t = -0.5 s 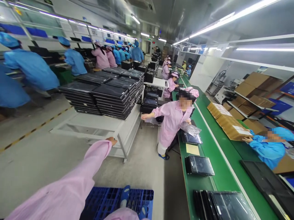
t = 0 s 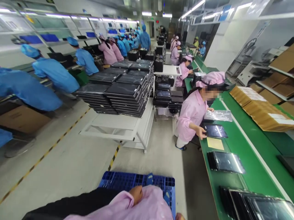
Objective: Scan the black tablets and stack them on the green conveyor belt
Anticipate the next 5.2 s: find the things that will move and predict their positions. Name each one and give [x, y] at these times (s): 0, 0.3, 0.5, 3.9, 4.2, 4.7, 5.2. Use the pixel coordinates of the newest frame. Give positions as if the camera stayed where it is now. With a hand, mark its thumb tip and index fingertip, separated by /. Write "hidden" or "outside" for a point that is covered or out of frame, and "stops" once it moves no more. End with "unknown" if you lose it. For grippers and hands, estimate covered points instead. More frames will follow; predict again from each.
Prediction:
stack of black tablets: [260, 208] [260, 208] [260, 208] outside outside outside outside
left hand: [144, 194]/[142, 196] [150, 194]/[150, 198] [157, 202]/[157, 205] outside outside outside outside

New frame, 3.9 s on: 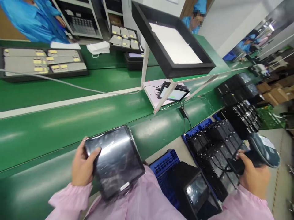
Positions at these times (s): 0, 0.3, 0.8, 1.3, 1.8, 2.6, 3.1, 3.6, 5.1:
handheld barcode scanner: hidden [193, 198] [132, 216] [136, 216] [181, 194] hidden hidden [139, 203] [155, 200]
stack of black tablets: [115, 163] [116, 162] [115, 162] [119, 159] stops
black tablet: hidden hidden [116, 160] [116, 160] [123, 161] [154, 132] [147, 135] stops
black tablet: hidden hidden hidden hidden hidden [120, 160] [120, 160] [120, 158] [115, 165]
left hand: [102, 145]/[88, 136] [99, 141]/[98, 133] [97, 142]/[97, 133] [97, 142]/[97, 132] [111, 138]/[118, 126] [154, 118]/[150, 118] [132, 126]/[134, 122] [94, 149]/[97, 135] [93, 152]/[93, 142]

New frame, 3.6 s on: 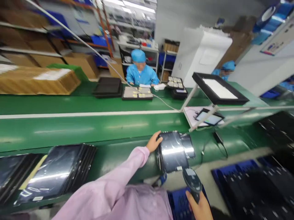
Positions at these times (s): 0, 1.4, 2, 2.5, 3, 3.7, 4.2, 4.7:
handheld barcode scanner: [192, 182] [204, 190] [225, 200] [222, 194] [186, 184] [181, 185] [182, 185] [192, 187]
black tablet: [174, 152] [173, 153] [191, 145] [187, 146] stops
left hand: [162, 139]/[162, 133] [168, 137]/[164, 134] [190, 135]/[188, 133] [186, 136]/[185, 133] [165, 132]/[165, 128] [163, 137]/[161, 134] [165, 137]/[161, 134] [167, 137]/[161, 133]
right hand: [187, 193]/[188, 195] [199, 195]/[198, 201] [221, 202]/[219, 210] [220, 196]/[216, 200] [184, 191]/[183, 187] [178, 193]/[177, 189] [180, 193]/[179, 188] [188, 194]/[187, 194]

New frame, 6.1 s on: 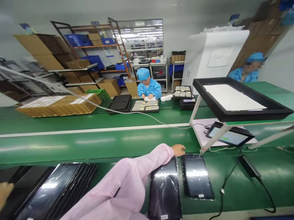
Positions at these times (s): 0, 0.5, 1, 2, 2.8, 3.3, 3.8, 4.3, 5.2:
black tablet: [165, 189] [163, 188] [162, 185] [163, 185] [164, 190] [163, 190] [183, 181] [201, 174] [193, 172]
left hand: [183, 154]/[185, 150] [154, 166]/[156, 157] [154, 165]/[156, 157] [156, 165]/[157, 157] [156, 164]/[157, 156] [155, 166]/[154, 161] [173, 158]/[172, 152] [193, 159]/[193, 155] [157, 166]/[155, 158]

